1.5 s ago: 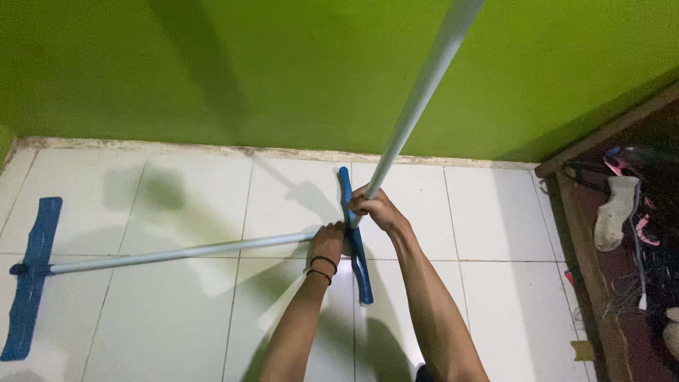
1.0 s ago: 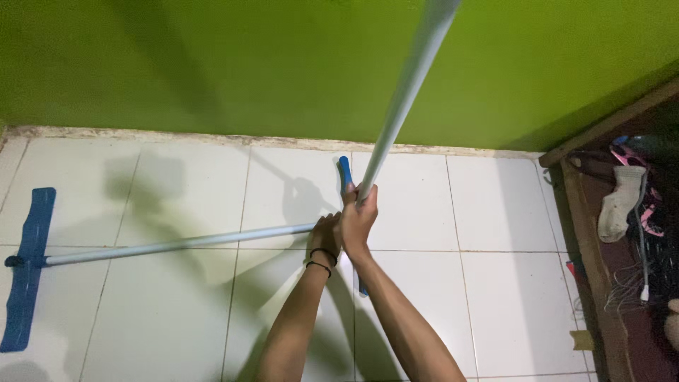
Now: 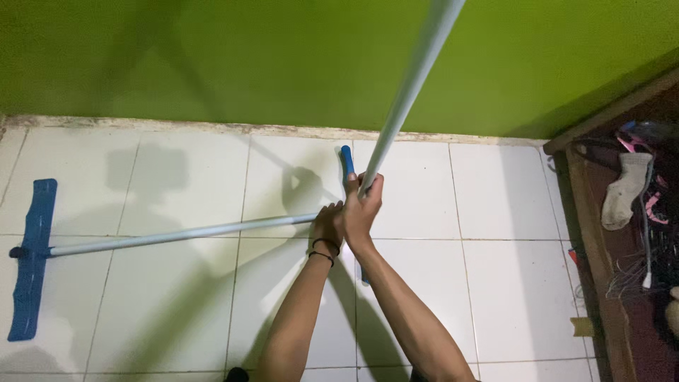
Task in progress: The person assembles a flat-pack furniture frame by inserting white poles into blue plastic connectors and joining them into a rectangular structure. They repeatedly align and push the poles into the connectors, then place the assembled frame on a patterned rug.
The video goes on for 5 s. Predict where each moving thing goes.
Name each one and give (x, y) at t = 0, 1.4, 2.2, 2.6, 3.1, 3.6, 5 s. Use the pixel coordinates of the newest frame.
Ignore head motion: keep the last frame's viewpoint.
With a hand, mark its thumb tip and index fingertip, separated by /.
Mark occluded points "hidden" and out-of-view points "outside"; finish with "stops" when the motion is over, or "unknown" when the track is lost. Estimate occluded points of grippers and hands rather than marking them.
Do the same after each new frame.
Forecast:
white pole with blue slotted bracket: (403, 103) (402, 108) (400, 112) (402, 78) outside (414, 3) (409, 28)
left hand: (342, 217)/(344, 209) (340, 218)/(342, 215) (342, 220)/(344, 210) (347, 218)/(343, 196) (345, 219)/(343, 196) (344, 217)/(339, 196) (347, 230)/(342, 197)

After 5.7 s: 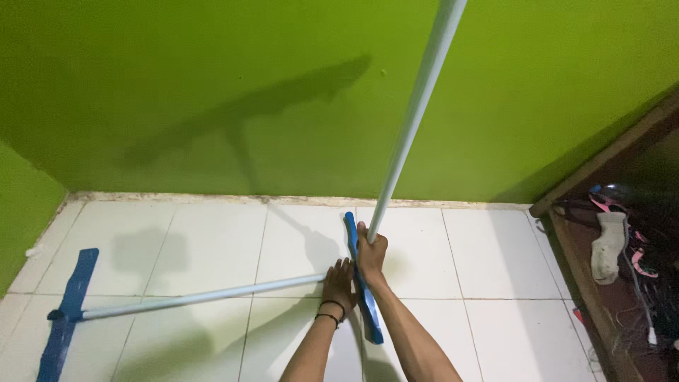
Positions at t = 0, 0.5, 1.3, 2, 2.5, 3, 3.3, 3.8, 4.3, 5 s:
white pole with blue slotted bracket: (411, 127) (397, 132) (404, 135) (396, 140) (404, 143) (392, 144) (400, 142) (407, 145) (403, 146) (396, 147)
right hand: (360, 226)/(359, 248) (355, 241)/(363, 248) (360, 246)/(369, 251) (362, 229)/(361, 241) (361, 246)/(372, 249) (360, 233)/(361, 243) (358, 229)/(360, 246) (361, 231)/(366, 238) (359, 228)/(365, 250) (352, 240)/(367, 239)

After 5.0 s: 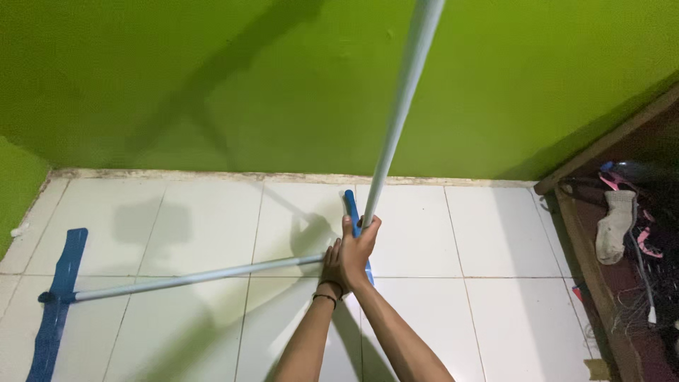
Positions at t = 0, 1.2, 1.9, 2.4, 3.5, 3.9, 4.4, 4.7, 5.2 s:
white pole with blue slotted bracket: (397, 120) (405, 123) (410, 125) (414, 126) (405, 125) (393, 127) (404, 129) (402, 127) (397, 128)
left hand: (361, 261)/(353, 232) (358, 279)/(350, 241) (360, 276)/(351, 241) (362, 275)/(353, 239) (365, 272)/(354, 237) (365, 275)/(354, 238) (362, 279)/(353, 242) (363, 269)/(353, 236) (364, 262)/(358, 233)
right hand: (349, 217)/(363, 216) (359, 207)/(357, 227) (359, 214)/(364, 221) (364, 208)/(362, 228) (361, 212)/(359, 232) (353, 228)/(363, 232) (363, 209)/(361, 227) (361, 228)/(371, 230) (351, 218)/(367, 216)

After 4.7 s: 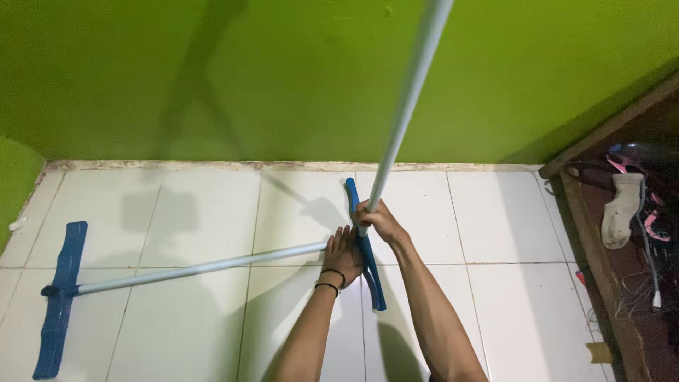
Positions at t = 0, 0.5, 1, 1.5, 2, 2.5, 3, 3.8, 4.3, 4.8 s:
white pole with blue slotted bracket: (401, 115) (396, 115) (407, 112) (406, 114) (415, 114) (424, 110) (422, 119) (418, 120) (406, 125) (424, 124)
right hand: (360, 218)/(371, 221) (350, 208)/(366, 206) (355, 211)/(363, 224) (361, 203)/(364, 208) (360, 199)/(363, 219) (370, 224)/(379, 221) (364, 201)/(365, 211) (370, 224)/(379, 222) (359, 203)/(362, 212) (366, 217)/(374, 223)

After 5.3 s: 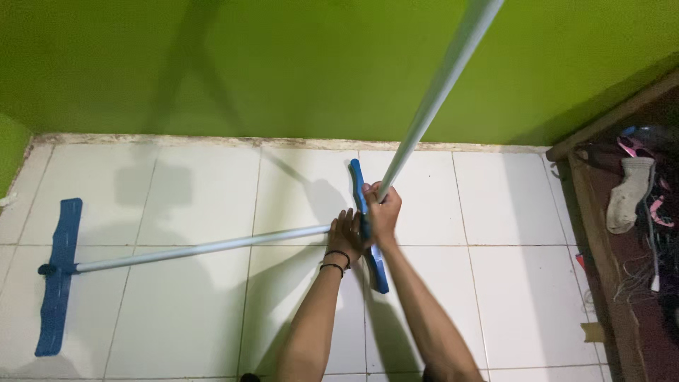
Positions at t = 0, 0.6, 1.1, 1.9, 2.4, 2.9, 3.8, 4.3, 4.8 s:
white pole with blue slotted bracket: (426, 108) (432, 109) (423, 108) (418, 107) (412, 103) (443, 105) (398, 111) (433, 108) (445, 104)
right hand: (365, 186)/(370, 195) (369, 183)/(369, 206) (371, 204)/(381, 203) (363, 191)/(370, 208) (360, 195)/(362, 193) (372, 177)/(371, 204) (358, 182)/(361, 190) (373, 172)/(371, 199) (390, 141)/(395, 163)

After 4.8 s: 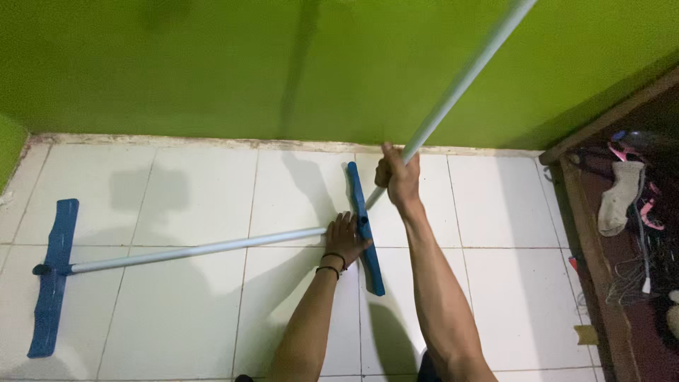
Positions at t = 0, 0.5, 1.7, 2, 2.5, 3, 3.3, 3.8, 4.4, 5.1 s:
white pole with blue slotted bracket: (441, 108) (353, 102) (219, 200) (280, 207) (263, 213) (132, 163) (139, 149) (198, 156) (193, 198) (225, 242)
left hand: (372, 240)/(353, 213) (365, 237)/(354, 212) (266, 204)/(268, 200) (311, 214)/(315, 208) (256, 205)/(266, 197) (145, 160)/(167, 175) (155, 150)/(170, 168) (220, 154)/(208, 171) (278, 197)/(269, 181) (352, 224)/(340, 225)
right hand: (387, 144)/(392, 166) (349, 190)/(358, 212) (354, 239)/(362, 228) (324, 233)/(330, 224) (316, 244)/(319, 238) (267, 243)/(275, 222) (263, 167)/(272, 136) (342, 99)/(357, 65) (374, 151)/(366, 162) (385, 189)/(380, 198)

